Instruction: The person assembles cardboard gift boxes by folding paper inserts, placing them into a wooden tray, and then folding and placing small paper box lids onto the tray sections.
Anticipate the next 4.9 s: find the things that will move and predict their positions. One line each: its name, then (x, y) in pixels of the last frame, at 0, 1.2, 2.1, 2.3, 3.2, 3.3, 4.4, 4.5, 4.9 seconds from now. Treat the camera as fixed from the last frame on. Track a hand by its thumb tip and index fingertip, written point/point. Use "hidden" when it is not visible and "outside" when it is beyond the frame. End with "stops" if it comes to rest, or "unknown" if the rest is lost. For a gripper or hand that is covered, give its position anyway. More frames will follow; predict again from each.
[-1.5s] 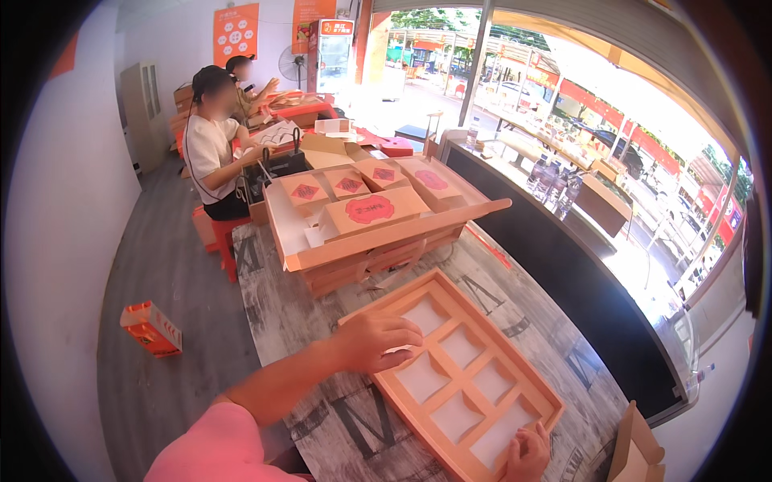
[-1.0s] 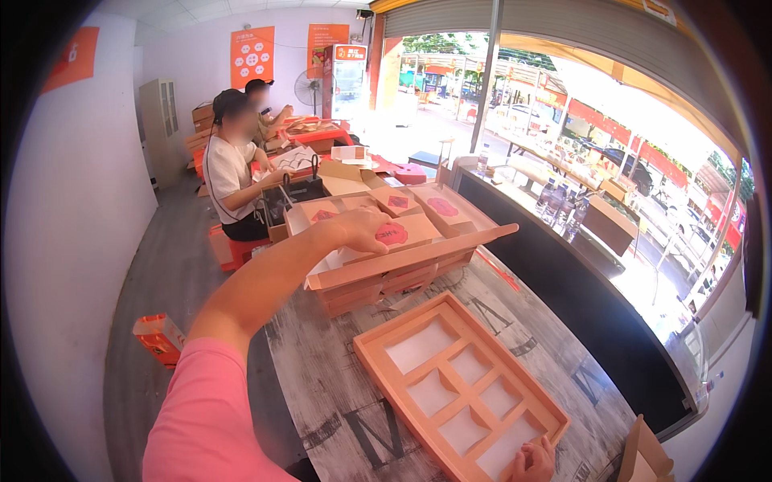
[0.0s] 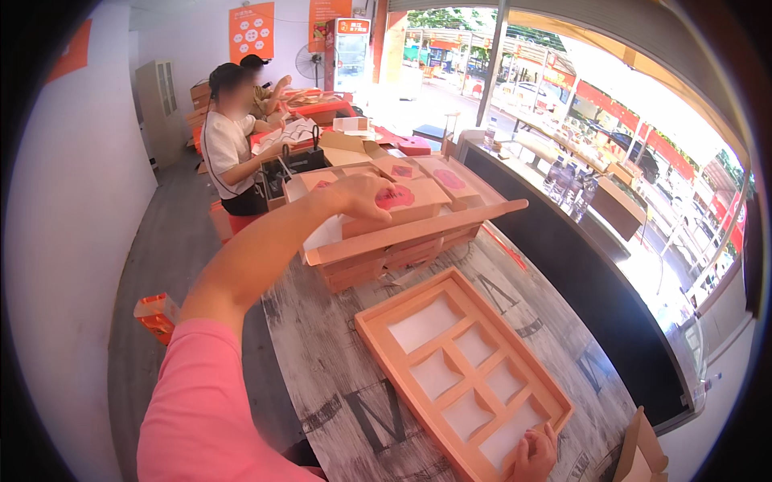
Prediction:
long kraft box with red label: (396, 200) (460, 386) (490, 405) (466, 405) (433, 429) (431, 428) (427, 438) stops
left hand: (385, 219)/(390, 189) (425, 352)/(459, 374) (416, 352)/(457, 339) (442, 385)/(456, 353) (446, 395)/(460, 388) (446, 395)/(458, 393) (446, 397)/(469, 384) (450, 393)/(472, 380) (447, 420)/(459, 360)
right hand: (529, 440)/(532, 433) (535, 436)/(547, 427) (472, 468)/(512, 439) (438, 467)/(492, 428) (464, 430)/(491, 400) (464, 429)/(489, 399) (452, 440)/(475, 400) (456, 433)/(477, 399) (466, 421)/(498, 394)

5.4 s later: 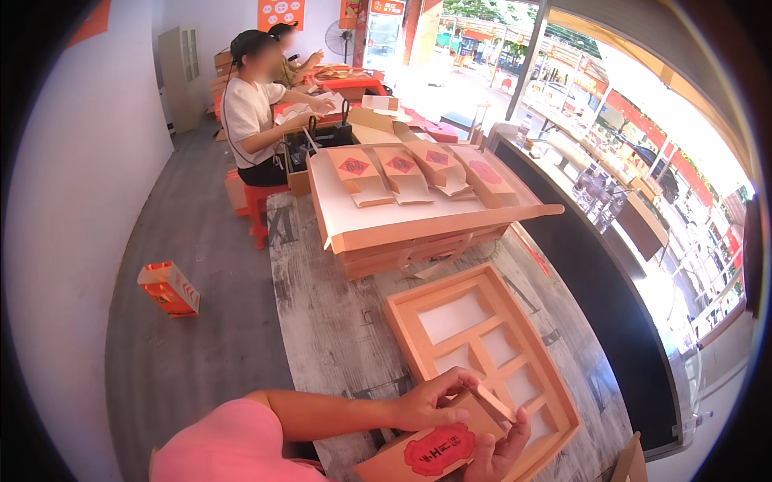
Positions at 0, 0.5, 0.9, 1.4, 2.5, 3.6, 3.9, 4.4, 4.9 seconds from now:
long kraft box with red label: (437, 448) (434, 448) (428, 454) (427, 453) (429, 457) (438, 453) (461, 454) (490, 391) (476, 429)
left hand: (465, 417)/(480, 387) (467, 413)/(482, 399) (467, 421)/(482, 404) (465, 418)/(482, 405) (456, 409)/(465, 412) (454, 400)/(467, 400) (459, 415)/(481, 393) (452, 421)/(459, 378) (461, 429)/(482, 373)
right hand: (487, 432)/(515, 411) (486, 435)/(492, 426) (489, 434)/(488, 433) (490, 437)/(493, 432) (474, 434)/(482, 427) (464, 442)/(491, 411) (495, 434)/(504, 411) (515, 439)/(525, 398) (491, 441)/(528, 411)

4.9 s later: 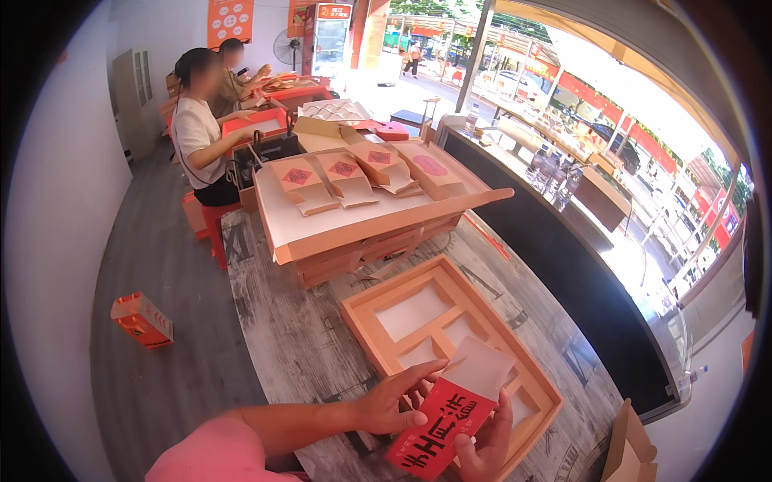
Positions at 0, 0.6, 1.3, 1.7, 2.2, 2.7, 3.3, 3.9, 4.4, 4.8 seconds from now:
long kraft box with red label: (446, 419) (429, 440) (411, 436) (406, 443) (401, 445) (405, 444) (408, 454) (424, 373) (470, 377) (479, 389)
left hand: (429, 422)/(442, 364) (434, 406)/(434, 400) (437, 412)/(452, 393) (436, 412)/(450, 396) (426, 411)/(439, 406) (423, 401)/(437, 402) (427, 415)/(438, 410) (371, 327)/(394, 321) (413, 389)/(416, 349) (420, 423)/(425, 373)
right hand: (465, 429)/(498, 394) (464, 423)/(480, 402) (464, 421)/(463, 414) (462, 427)/(463, 418) (450, 428)/(452, 423) (429, 431)/(452, 415) (437, 429)/(450, 415) (451, 423)/(471, 390) (510, 409)/(521, 385) (518, 410)/(528, 387)

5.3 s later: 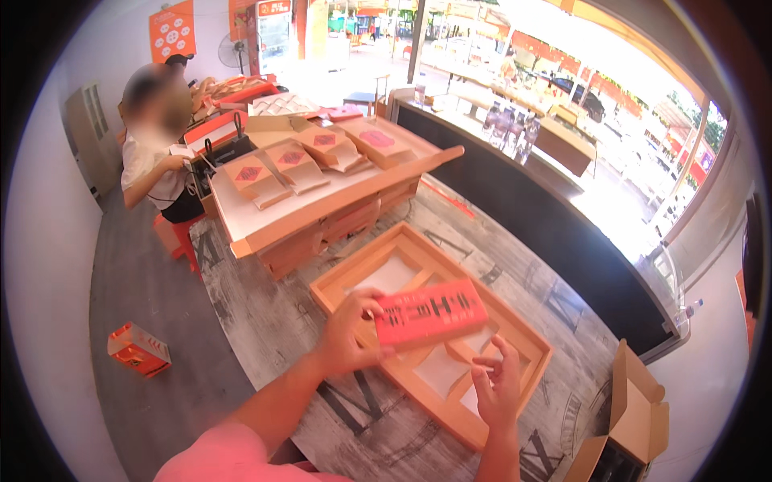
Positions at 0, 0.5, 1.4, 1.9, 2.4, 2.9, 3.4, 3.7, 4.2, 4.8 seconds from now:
long kraft box with red label: (428, 316) (369, 274) (382, 270) (382, 271) (383, 272) (382, 273) stops
long kraft box with red label: (376, 141) (376, 141) (376, 141) (376, 141) (376, 141) (376, 141) (376, 138) (369, 140) (378, 115) (498, 278)
left hand: (391, 350)/(381, 310) (353, 306)/(332, 276) (368, 305)/(364, 271) (372, 313)/(369, 273) (397, 303)/(400, 263) (398, 302)/(404, 266) (384, 154)/(397, 144) (383, 165)/(387, 164) (389, 134)/(381, 134) (433, 343)/(438, 328)
right hand: (470, 368)/(494, 339) (423, 424)/(419, 389) (423, 424)/(419, 390) (427, 421)/(417, 390) (425, 420)/(419, 390) (426, 420)/(421, 389) (422, 420)/(419, 390) (427, 413)/(421, 389) (430, 419)/(422, 390) (521, 373)/(516, 334)

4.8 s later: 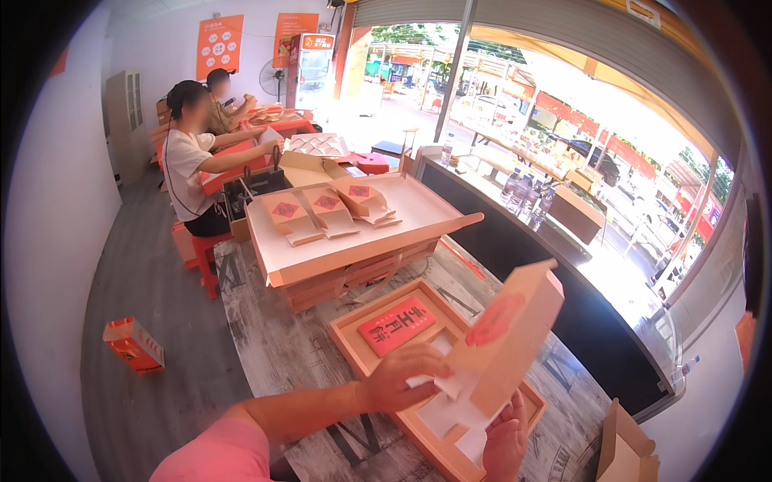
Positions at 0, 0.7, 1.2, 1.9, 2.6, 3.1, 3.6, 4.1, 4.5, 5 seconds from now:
long kraft box with red label: (504, 335) (474, 429) (415, 439) (410, 443) (404, 443) (400, 451) stops
left hand: (440, 387)/(447, 374) (422, 408)/(440, 375) (423, 400)/(434, 388) (424, 402)/(423, 402) (425, 399)/(431, 385) (427, 413)/(438, 399) (429, 415)/(443, 390) (427, 413)/(438, 407) (426, 416)/(437, 411) (427, 421)/(435, 413)
right hand: (516, 420)/(515, 387) (511, 415)/(529, 388) (443, 427)/(467, 393) (439, 429)/(452, 409) (437, 426)/(454, 406) (447, 426)/(454, 419) (455, 422)/(463, 419) stops

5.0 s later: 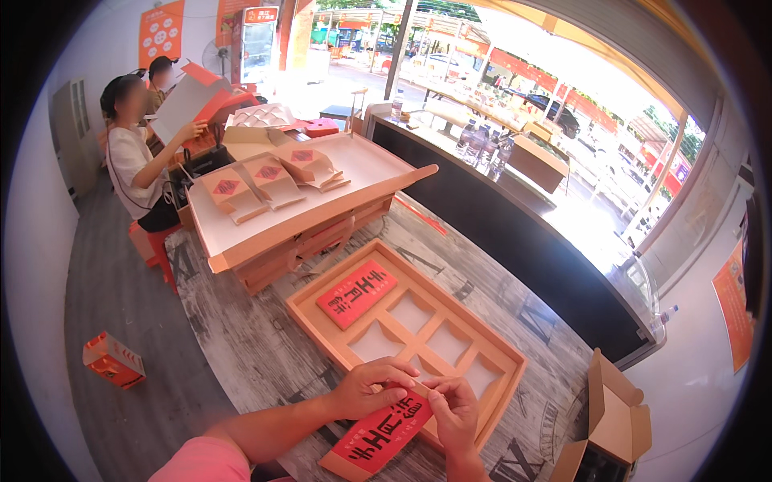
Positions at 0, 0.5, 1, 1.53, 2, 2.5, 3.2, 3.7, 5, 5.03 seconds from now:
long kraft box with red label: (384, 430) (380, 434) (388, 425) (398, 429) (401, 432) (426, 407) (434, 392) (401, 422) (388, 420) (388, 420)
left hand: (403, 395)/(411, 385) (403, 396)/(408, 388) (397, 378)/(405, 365) (397, 391)/(402, 363) (397, 392)/(407, 369) (416, 431)/(414, 372) (407, 417)/(407, 354) (404, 394)/(411, 374) (398, 381)/(409, 364) (398, 383)/(409, 366)
right hand: (432, 393)/(437, 391) (431, 394)/(437, 391) (416, 401)/(429, 378) (429, 392)/(434, 373) (435, 392)/(437, 380) (456, 382)/(448, 377) (458, 403)/(497, 366) (438, 406)/(444, 375) (425, 403)/(435, 385) (426, 403)/(435, 386)

